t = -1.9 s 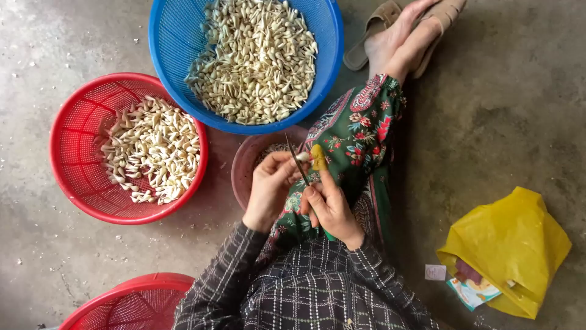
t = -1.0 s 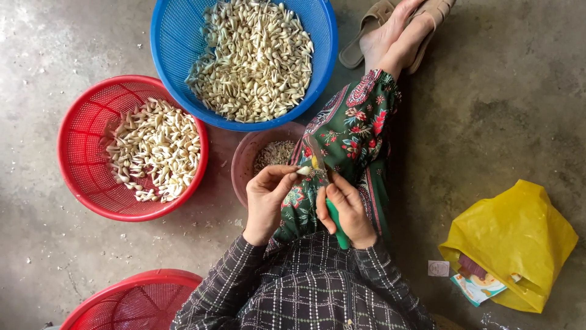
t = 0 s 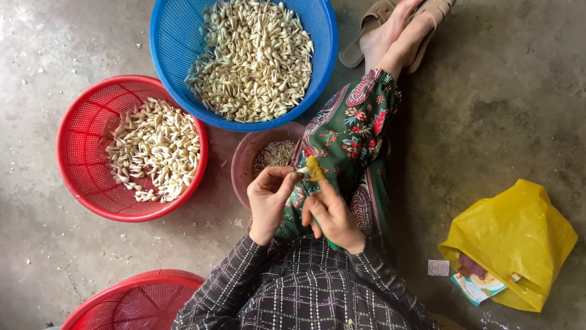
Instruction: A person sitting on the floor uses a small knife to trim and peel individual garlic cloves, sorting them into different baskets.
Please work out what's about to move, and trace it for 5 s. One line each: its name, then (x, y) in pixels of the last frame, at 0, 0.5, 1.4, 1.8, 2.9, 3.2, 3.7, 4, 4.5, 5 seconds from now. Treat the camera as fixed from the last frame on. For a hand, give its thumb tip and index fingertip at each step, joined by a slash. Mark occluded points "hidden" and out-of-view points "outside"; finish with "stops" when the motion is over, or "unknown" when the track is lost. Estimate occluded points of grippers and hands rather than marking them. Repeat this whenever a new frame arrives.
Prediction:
small knife with green handle: (314, 204) (313, 205) (316, 205) (313, 205) (312, 202) (311, 203) (311, 201) (318, 207) (316, 205) (308, 193)
left hand: (296, 175)/(293, 173) (297, 176)/(294, 172) (296, 176)/(294, 176) (293, 173)/(291, 175) (294, 173)/(294, 172) (295, 176)/(293, 172) (297, 178)/(294, 173) (285, 171)/(285, 173) (285, 172)/(283, 176) (208, 121)/(211, 114)
right hand: (312, 198)/(309, 165) (314, 197)/(311, 163) (317, 194)/(310, 167) (313, 197)/(307, 169) (312, 198)/(311, 165) (312, 200)/(310, 168) (313, 198)/(310, 166) (316, 195)/(307, 172) (315, 191)/(305, 174) (303, 176)/(297, 167)

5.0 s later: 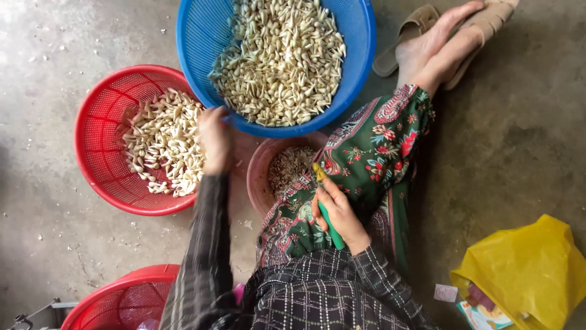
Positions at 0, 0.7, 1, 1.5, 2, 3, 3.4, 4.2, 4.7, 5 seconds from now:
small knife with green handle: (323, 207) (329, 193) (315, 198) (339, 224) (342, 221) (328, 210) (323, 213) (334, 224) (335, 228) (335, 231)
white garlic clove: hidden hidden (307, 161) (312, 181) (314, 185) (321, 198) (319, 185) (320, 189) (323, 193) (320, 188)
left hand: (227, 121)/(231, 114) (266, 91)/(264, 91) (304, 164)/(299, 160) (313, 189)/(310, 170) (304, 185)/(305, 178) (322, 205)/(320, 190) (312, 189)/(312, 180) (314, 197)/(312, 183) (317, 200)/(316, 187) (313, 195)/(313, 182)
right hand: (320, 190)/(314, 179) (326, 178)/(321, 163) (318, 196)/(319, 162) (342, 213)/(327, 193) (343, 208)/(334, 189) (331, 213)/(322, 193) (326, 218)/(329, 183) (338, 217)/(329, 188) (337, 216)/(333, 187) (337, 219)/(333, 186)

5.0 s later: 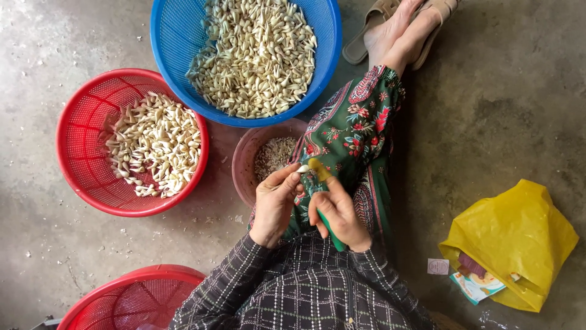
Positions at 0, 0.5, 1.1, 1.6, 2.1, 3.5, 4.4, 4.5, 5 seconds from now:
small knife with green handle: (320, 205) (323, 203) (322, 205) (309, 197) (309, 197) (306, 205) stops
white garlic clove: (303, 169) (303, 170) (304, 172) (302, 168) (303, 167) (282, 170) (289, 174) stops
left hand: (297, 175)/(296, 164) (297, 176)/(295, 165) (300, 177)/(297, 166) (295, 175)/(295, 166) (298, 175)/(296, 169) (280, 172)/(280, 168) (287, 176)/(285, 172) (287, 177)/(287, 172) (290, 181)/(290, 174)
right hand: (321, 193)/(314, 163) (322, 192)/(311, 167) (321, 192)/(311, 167) (312, 192)/(306, 167) (312, 195)/(312, 167) (302, 195)/(293, 175) (303, 195)/(297, 171) stops

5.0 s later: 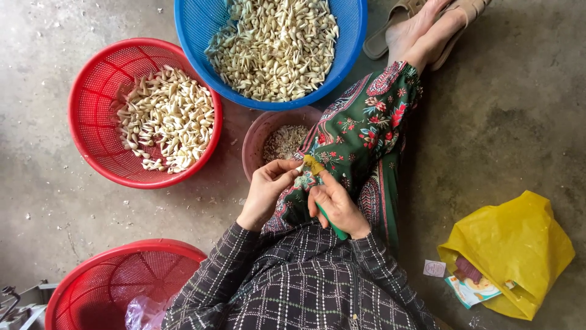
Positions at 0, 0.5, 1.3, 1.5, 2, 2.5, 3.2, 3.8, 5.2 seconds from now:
white garlic clove: hidden hidden hidden (217, 180) (294, 168) (299, 167) (299, 171) (302, 169) hidden
left hand: (300, 172)/(300, 166) (290, 170)/(296, 168) (232, 149)/(236, 152) (207, 166)/(210, 164) (291, 172)/(278, 130) (299, 172)/(293, 165) (297, 176)/(294, 170) (298, 172)/(297, 167) (275, 168)/(282, 163)
right hand: (315, 187)/(310, 163) (313, 188)/(309, 165) (320, 176)/(311, 158) (314, 179)/(307, 159) (309, 188)/(301, 165) (323, 185)/(312, 162) (311, 194)/(310, 168) (319, 185)/(317, 160) (319, 181)/(307, 165)

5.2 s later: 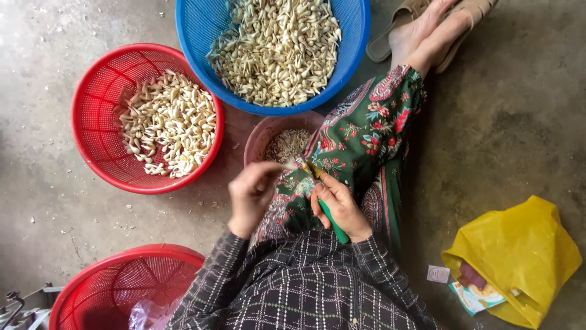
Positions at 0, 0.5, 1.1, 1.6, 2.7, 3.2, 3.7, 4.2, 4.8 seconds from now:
small knife with green handle: (323, 202) (323, 182) (329, 170) (324, 176) (336, 184) (327, 186) (330, 202) (328, 199) (335, 204)
white garlic clove: hidden hidden hidden (321, 148) (321, 165) (323, 160) (322, 160) (321, 165) (320, 167)
left hand: (275, 173)/(282, 168) (259, 77)/(260, 76) (279, 90)/(279, 75) (313, 154)/(316, 142) (313, 171)/(316, 159) (311, 168)/(313, 154) (310, 166)/(310, 159) (315, 169)/(310, 155) (314, 170)/(310, 161)
right hand: (319, 186)/(307, 170) (319, 165)/(318, 150) (328, 154)/(321, 140) (328, 185)/(333, 151) (337, 191)/(337, 163) (330, 193)/(335, 157) (334, 193)/(333, 161) (330, 195)/(330, 162) (338, 193)/(326, 168)

